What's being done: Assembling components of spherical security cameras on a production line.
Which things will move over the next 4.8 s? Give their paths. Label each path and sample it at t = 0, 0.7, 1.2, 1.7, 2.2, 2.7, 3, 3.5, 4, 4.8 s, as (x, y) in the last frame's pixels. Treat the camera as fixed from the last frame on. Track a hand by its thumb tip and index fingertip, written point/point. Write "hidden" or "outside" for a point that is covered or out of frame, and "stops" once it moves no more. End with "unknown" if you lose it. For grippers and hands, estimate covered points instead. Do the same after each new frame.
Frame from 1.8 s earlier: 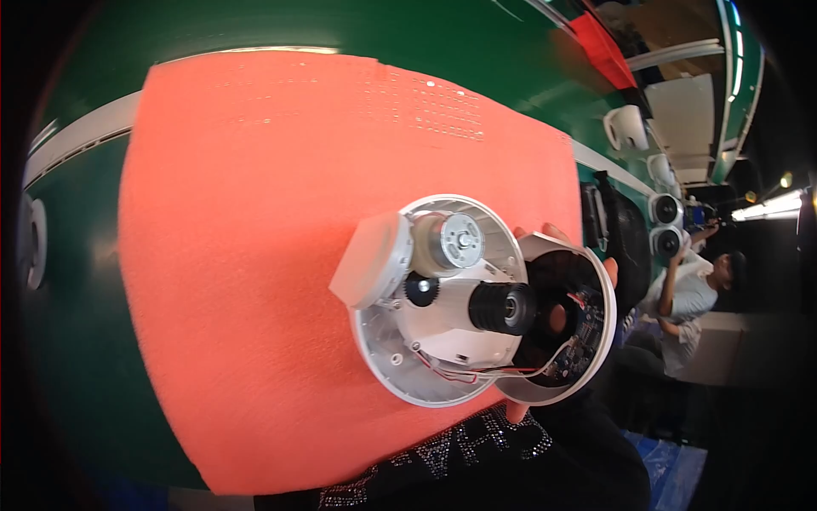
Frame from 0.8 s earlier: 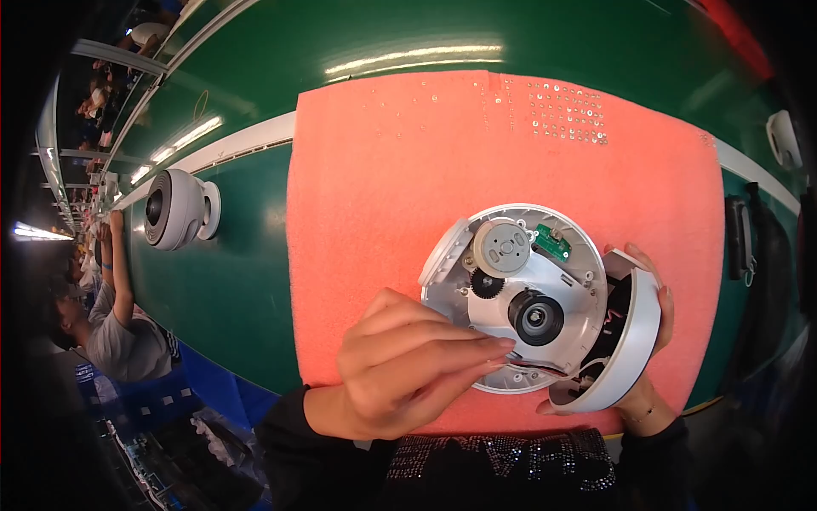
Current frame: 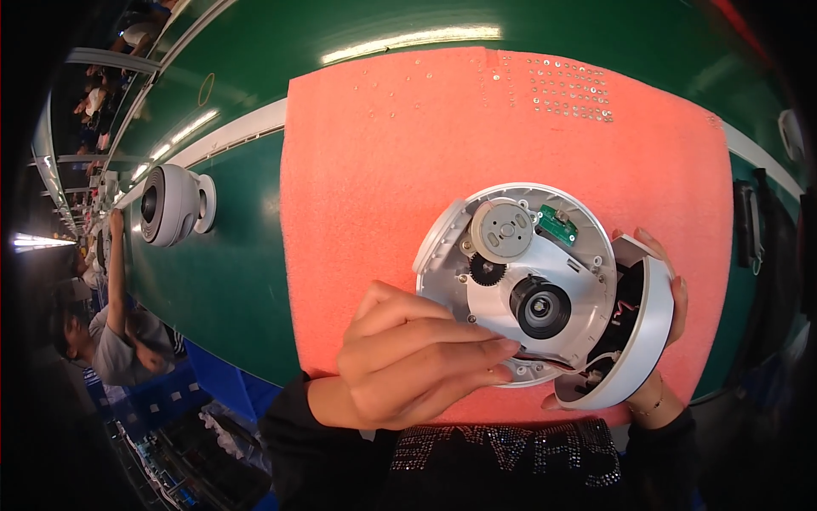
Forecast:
open white camera body with exposed lens: (518, 284) (518, 284) (518, 284) (518, 284) (518, 284) (522, 274) (520, 261) (213, 291) (186, 252) (168, 265)
round camera front cover with circuit board: (623, 328) (625, 336) (625, 341) (631, 331) (647, 327) (568, 358) (537, 371) (270, 366) (222, 304) (201, 319)
white camera front cover with black face: (156, 204) (156, 204) (156, 204) (156, 204) (156, 204) (156, 204) (156, 204) (156, 204) (156, 204) (166, 186)
left hand: (494, 377)/(493, 352) (467, 373)/(487, 361) (455, 369)/(472, 376) (459, 375)/(481, 365) (450, 319)/(404, 251) (465, 318)/(425, 211) (454, 302)/(441, 216) (179, 323)/(193, 291) (165, 281)/(173, 264) (163, 189)/(193, 194)
right hand: (544, 405)/(675, 276) (550, 387)/(666, 308) (554, 390)/(665, 336) (548, 393)/(658, 266) (705, 341)/(688, 240) (545, 419)/(619, 408) (549, 432)/(607, 430) (553, 356)/(570, 362) (550, 328)/(557, 328) (557, 312)/(569, 304)

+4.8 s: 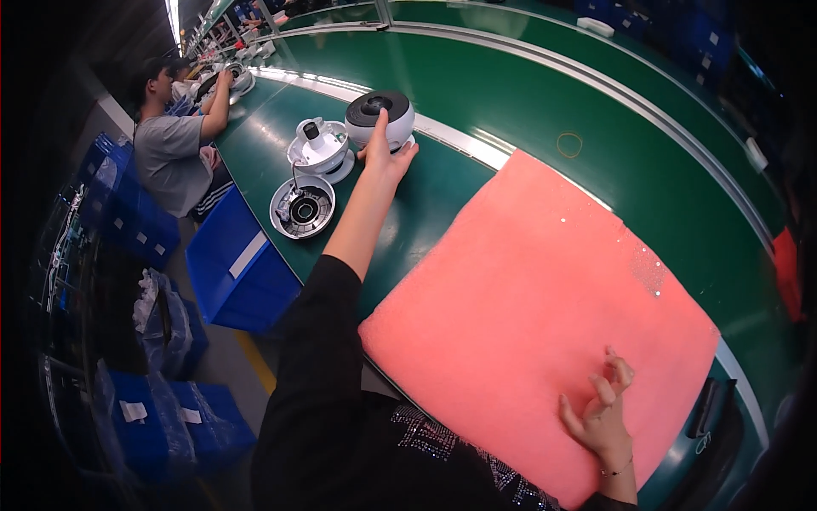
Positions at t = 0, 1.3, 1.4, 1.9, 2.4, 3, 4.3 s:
white spherical camera body on a stand: (382, 129) (621, 413) (618, 422) (604, 431) (585, 437) stops
white camera front cover with black face: (378, 110) (655, 424) (654, 430) (655, 449) (574, 499) outside (539, 506)
left hand: (385, 110)/(376, 135) (597, 450)/(649, 374) (592, 462)/(648, 384) (564, 472)/(628, 382) outside/(520, 486) (488, 491)/(486, 485) (486, 487)/(513, 458)
right hand: (566, 399)/(592, 380) (601, 495)/(675, 386) (588, 498)/(677, 391) (585, 506)/(670, 422) outside outside outside

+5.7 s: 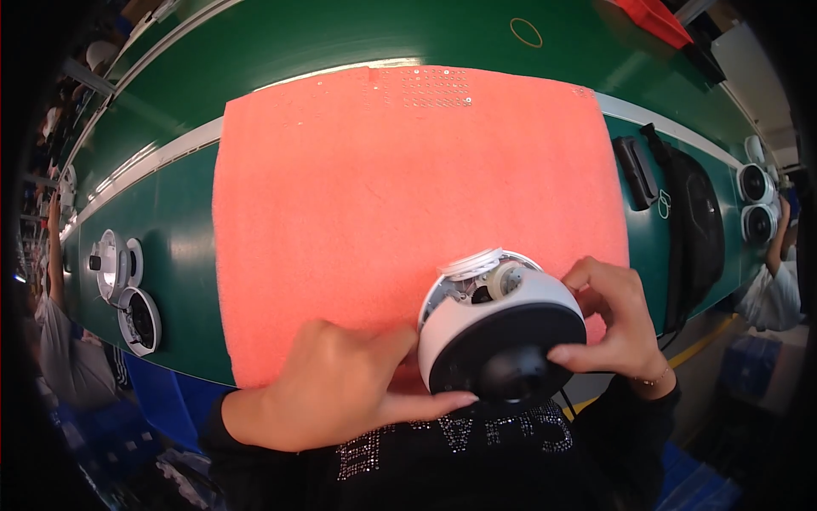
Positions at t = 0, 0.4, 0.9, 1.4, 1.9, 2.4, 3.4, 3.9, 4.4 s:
white spherical camera body on a stand: (485, 294) (486, 307) (478, 307) (494, 273) (386, 32) outside (479, 14) stops
white camera front cover with black face: (503, 345) (503, 340) (499, 332) (505, 347) outside outside outside stops
left hand: (455, 401)/(388, 367) (452, 382)/(388, 357) (444, 371)/(389, 351) (468, 379)/(461, 235) (300, 132)/(307, 11) outside (469, 108)/(462, 108) (464, 112)/(454, 116) (462, 115)/(449, 117)
right hand: (544, 355)/(559, 300) (542, 287)/(563, 289) (515, 395)/(522, 285) (498, 379)/(545, 227) (444, 169)/outside (335, 47)/outside (478, 22)/(462, 36) (431, 45)/(420, 50) (428, 49)/(418, 55)

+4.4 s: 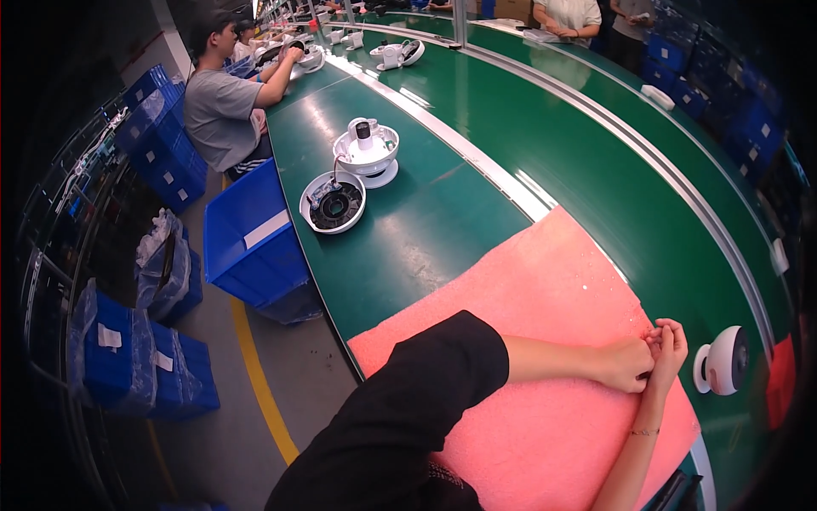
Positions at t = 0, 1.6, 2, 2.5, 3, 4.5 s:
left hand: (639, 383)/(632, 376) (353, 202)/(350, 189) (308, 204)/(305, 196) (319, 204)/(318, 199) (329, 212)/(328, 207) (329, 215)/(332, 207)
right hand: (666, 324)/(659, 322) (657, 330)/(647, 332) (670, 337)/(662, 335) (680, 341)/(672, 337) (680, 342)/(672, 339) (675, 338)/(666, 336)

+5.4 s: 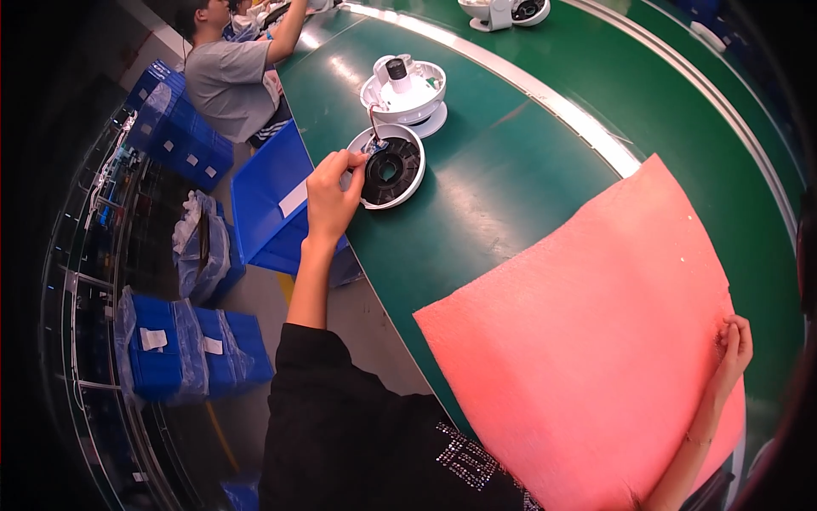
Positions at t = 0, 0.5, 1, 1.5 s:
round camera front cover with circuit board: (386, 166) (383, 160) (342, 141) (363, 65)
left hand: (360, 166)/(358, 161) (369, 174)/(352, 163) (307, 134)/(315, 123) (353, 65)/(355, 48)

